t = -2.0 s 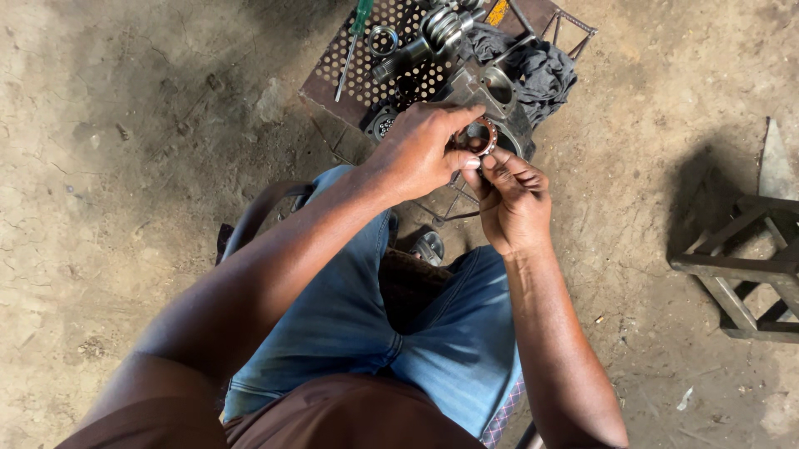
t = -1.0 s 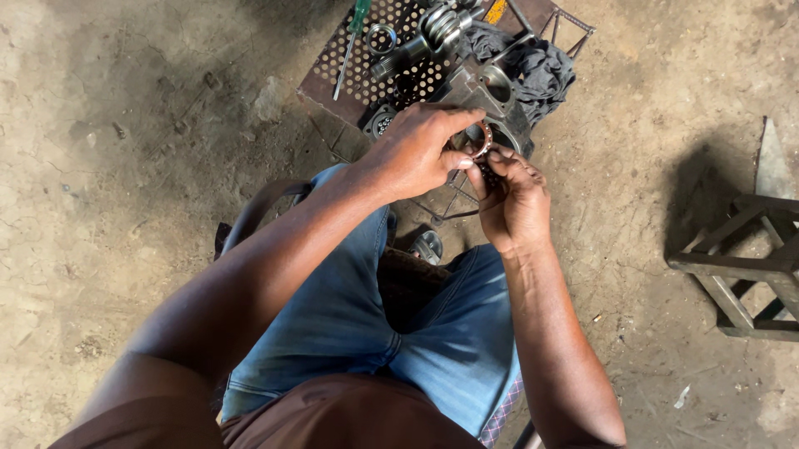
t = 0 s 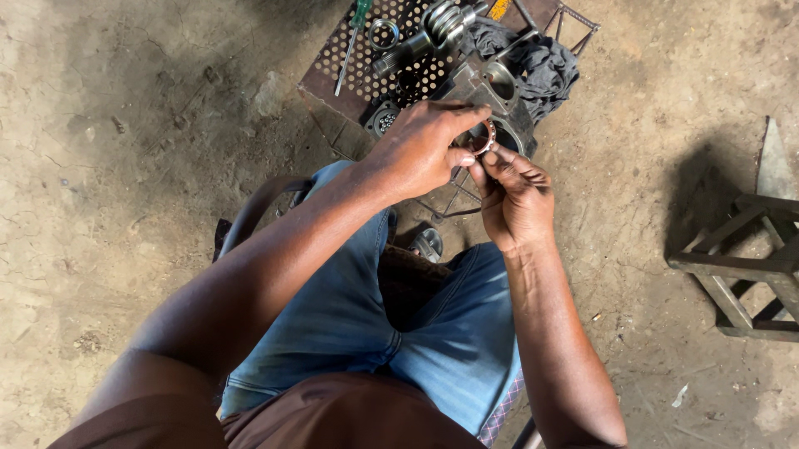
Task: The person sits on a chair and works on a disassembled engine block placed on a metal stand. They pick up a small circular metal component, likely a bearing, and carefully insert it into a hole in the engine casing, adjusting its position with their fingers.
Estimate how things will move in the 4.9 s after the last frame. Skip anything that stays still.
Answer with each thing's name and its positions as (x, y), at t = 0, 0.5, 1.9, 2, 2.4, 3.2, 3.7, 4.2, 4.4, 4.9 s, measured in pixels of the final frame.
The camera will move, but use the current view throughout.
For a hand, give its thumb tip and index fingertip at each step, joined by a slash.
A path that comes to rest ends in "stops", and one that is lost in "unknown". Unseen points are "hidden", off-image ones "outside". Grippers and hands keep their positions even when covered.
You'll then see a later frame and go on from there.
left hand: (474, 162)/(487, 111) (474, 164)/(490, 116) (471, 164)/(498, 119) (471, 164)/(498, 117) (474, 162)/(498, 114) (475, 162)/(503, 118) (471, 162)/(501, 118) (464, 165)/(501, 130) (468, 167)/(499, 130) (474, 167)/(501, 121)

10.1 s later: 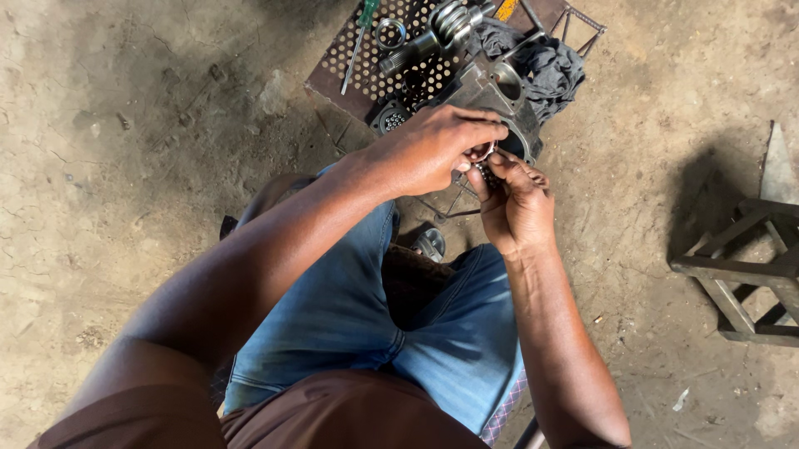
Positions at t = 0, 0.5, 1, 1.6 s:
left hand: (463, 162)/(504, 131) (463, 164)/(508, 140) (476, 170)/(501, 127) (490, 121)/(469, 143)
right hand: (501, 161)/(496, 159) (502, 165)/(493, 159) (506, 153)/(497, 152) (510, 146)/(487, 155)

